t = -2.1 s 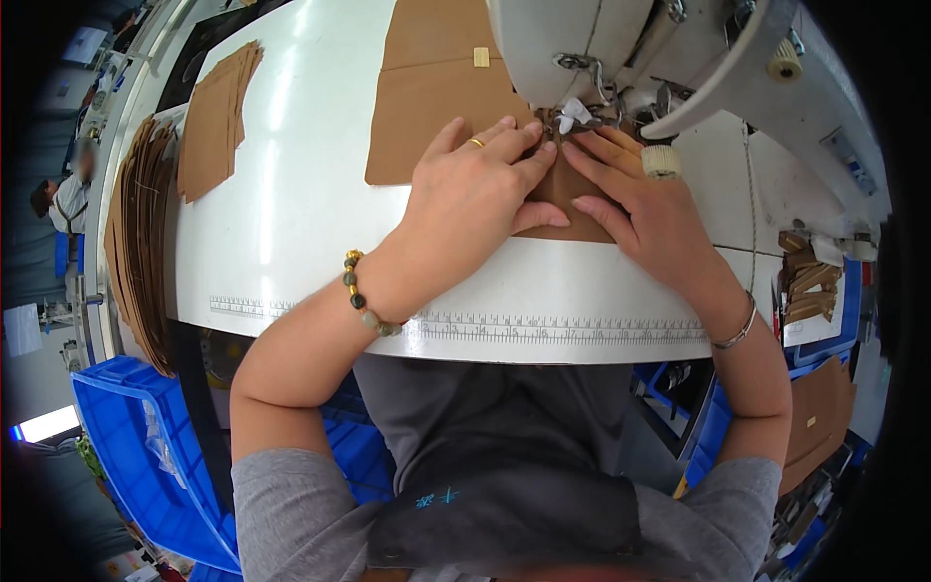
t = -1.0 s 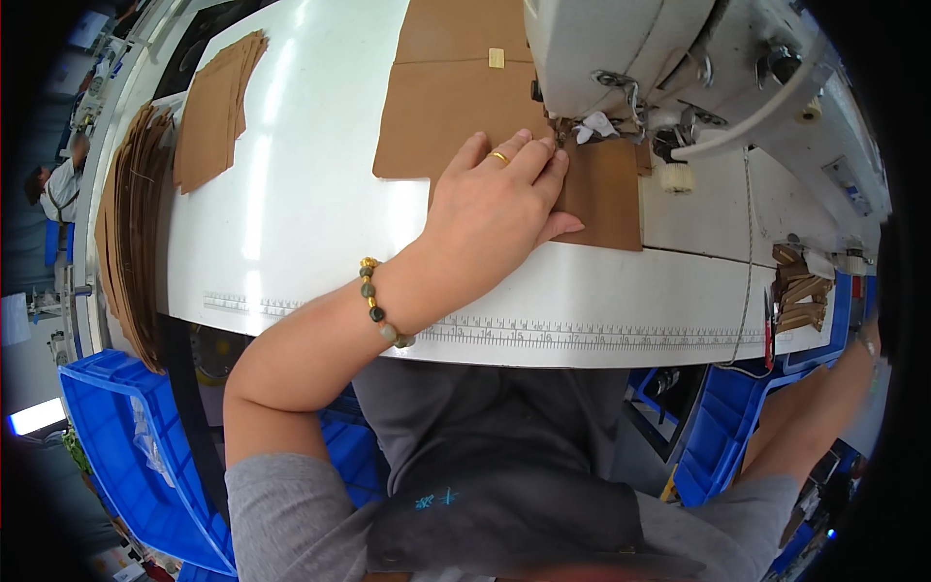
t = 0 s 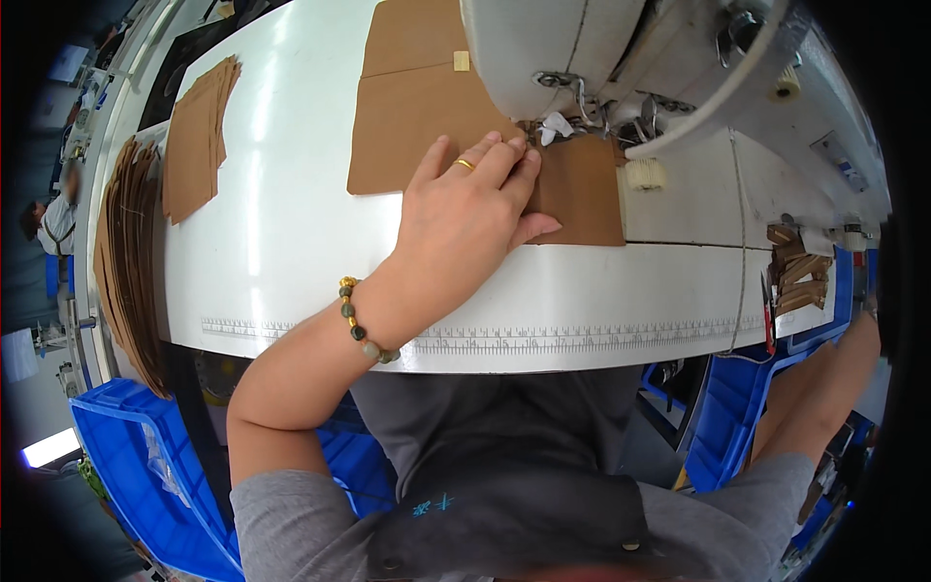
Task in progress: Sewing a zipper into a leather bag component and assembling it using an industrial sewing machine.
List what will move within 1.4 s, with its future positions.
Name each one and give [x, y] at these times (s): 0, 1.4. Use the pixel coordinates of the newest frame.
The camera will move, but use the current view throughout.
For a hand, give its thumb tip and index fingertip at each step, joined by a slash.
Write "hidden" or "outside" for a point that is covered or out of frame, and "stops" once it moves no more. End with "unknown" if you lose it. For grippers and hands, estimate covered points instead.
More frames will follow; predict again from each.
brown leather bag panel with zipper: [465, 108] [659, 182]
left hand: [558, 223]/[545, 152] [569, 263]/[576, 218]

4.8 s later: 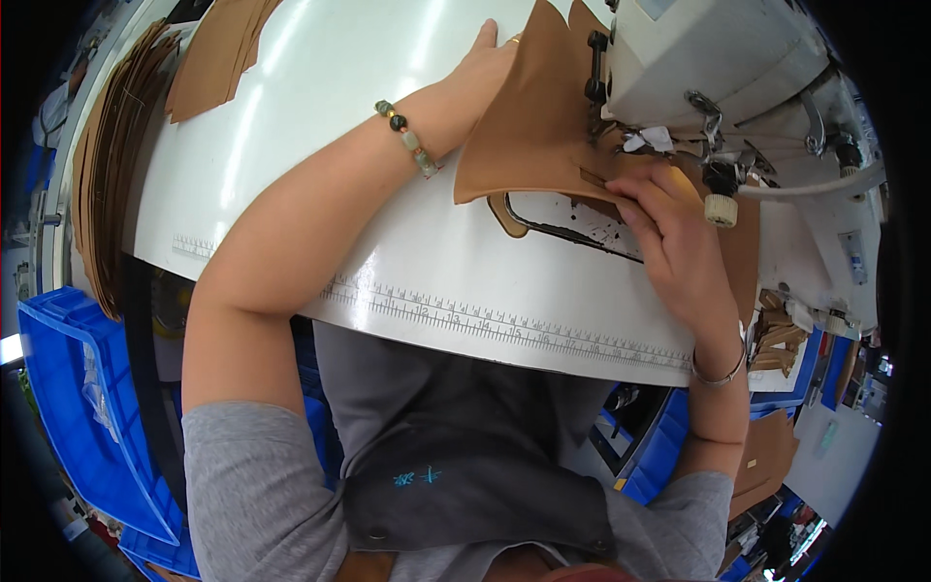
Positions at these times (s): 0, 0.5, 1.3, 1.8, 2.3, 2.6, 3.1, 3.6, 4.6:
brown leather bag panel with zipper: [599, 166] [599, 176] [618, 181] [615, 175] [620, 181] [629, 178] [631, 177] [624, 167] [621, 195]
left hand: [551, 107]/[564, 73] [539, 79]/[546, 60] [556, 220]/[574, 177] [563, 216]/[574, 172] [569, 218]/[577, 174] [576, 212]/[582, 171] [572, 198]/[576, 192] [568, 194]/[574, 174] [554, 212]/[579, 161]
right hand: [630, 210]/[621, 189] [584, 262]/[611, 203] [597, 295]/[615, 189] [619, 296]/[642, 195] unknown

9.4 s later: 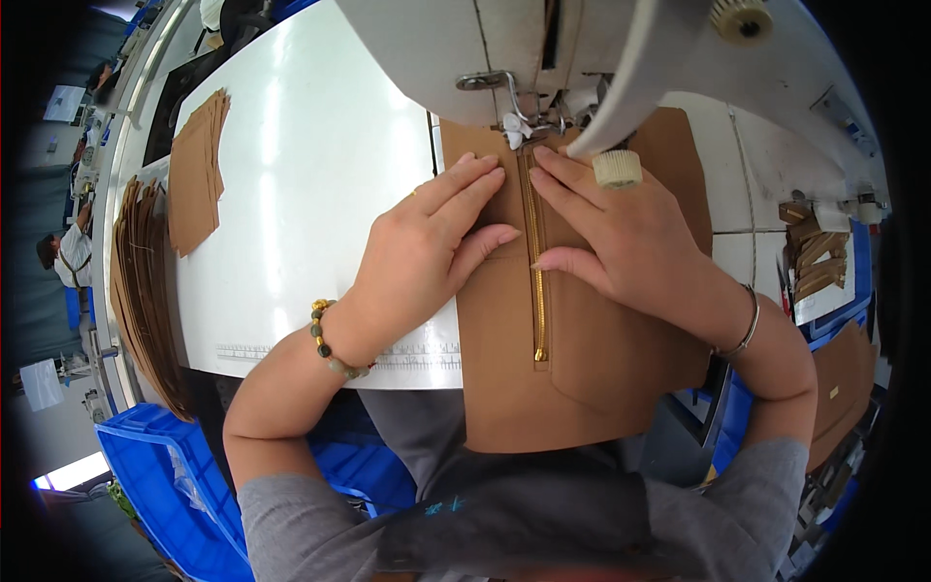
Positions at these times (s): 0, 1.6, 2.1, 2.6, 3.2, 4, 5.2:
brown leather bag panel with zipper: [575, 284] [574, 283] [573, 276] [573, 273] [574, 253] [585, 250] [635, 241]
left hand: [500, 230]/[497, 173] [518, 248]/[510, 174] [520, 251]/[516, 171] [524, 246]/[520, 169] [448, 237]/[449, 202] [524, 380]/[536, 350] [558, 371]/[548, 354]
right hand: [546, 260]/[540, 174] [547, 279]/[539, 167] [544, 274]/[537, 163] [548, 268]/[544, 162] [579, 415]/[540, 366] [648, 408]/[595, 348] [661, 267]/[649, 234]

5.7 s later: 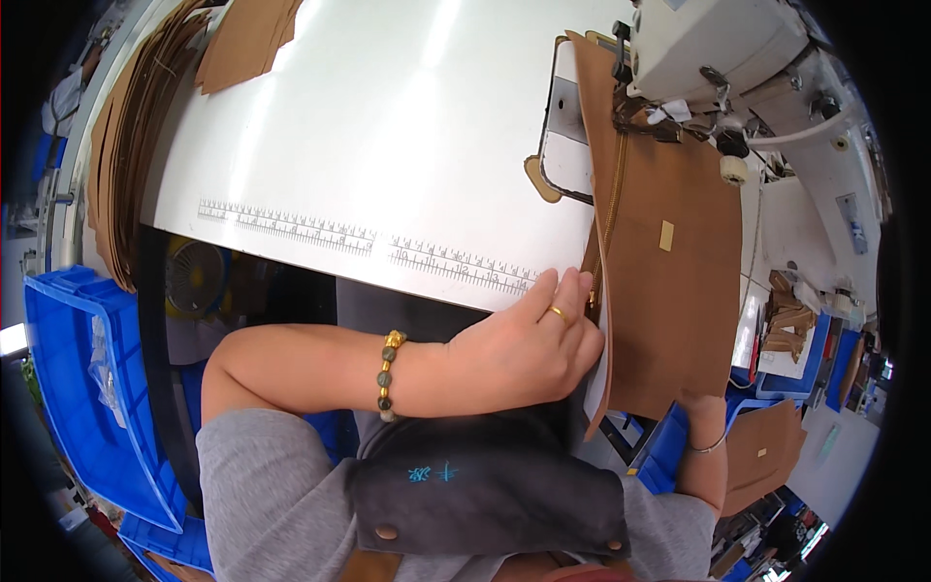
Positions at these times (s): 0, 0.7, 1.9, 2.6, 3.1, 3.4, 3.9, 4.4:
brown leather bag panel with zipper: [658, 236] [619, 230] [616, 235] [622, 213] [623, 199] stops
left hand: [559, 338]/[569, 307] [488, 352]/[524, 322] [557, 297]/[598, 193] [572, 247]/[600, 148] [582, 221]/[595, 145] [584, 213]/[597, 138] [564, 180]/[582, 147] [571, 229]/[594, 168]
right hand: [686, 335]/[692, 308] [562, 356]/[576, 307] [590, 290]/[614, 201] [597, 240]/[618, 169] [601, 232]/[618, 164] [602, 226]/[622, 157] [600, 232]/[619, 174] [596, 236]/[618, 177]

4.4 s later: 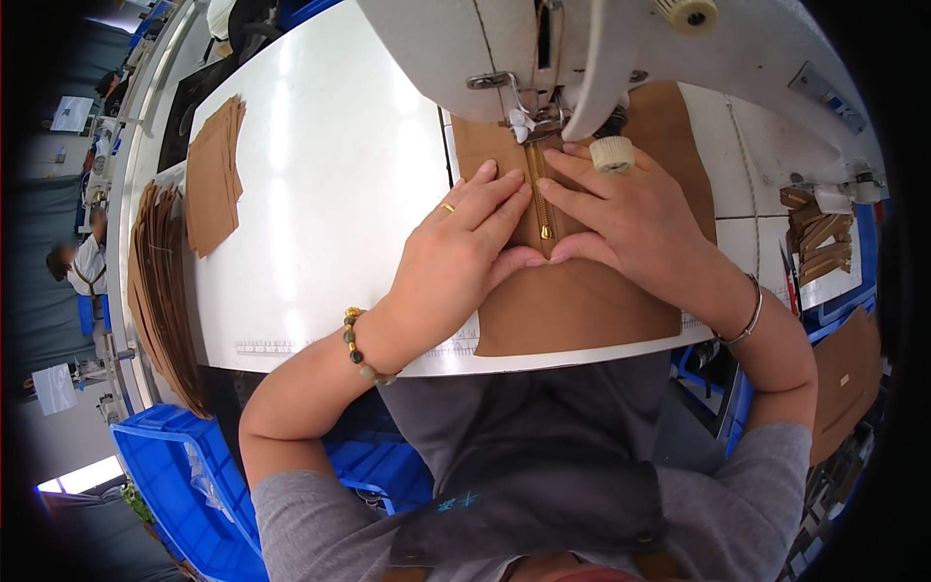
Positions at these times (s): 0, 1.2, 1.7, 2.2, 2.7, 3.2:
brown leather bag panel with zipper: [564, 204] [569, 177] [559, 172] [570, 166] [554, 172] [551, 170]
left hand: [529, 259]/[525, 190] [536, 277]/[533, 208] [537, 231]/[523, 167] [538, 231]/[527, 172] [535, 226]/[522, 164] [533, 218]/[513, 159]
right hand: [556, 256]/[551, 187] [564, 242]/[559, 206] [556, 206]/[547, 161] [603, 166]/[570, 133] [554, 216]/[550, 165] [550, 211]/[547, 160]

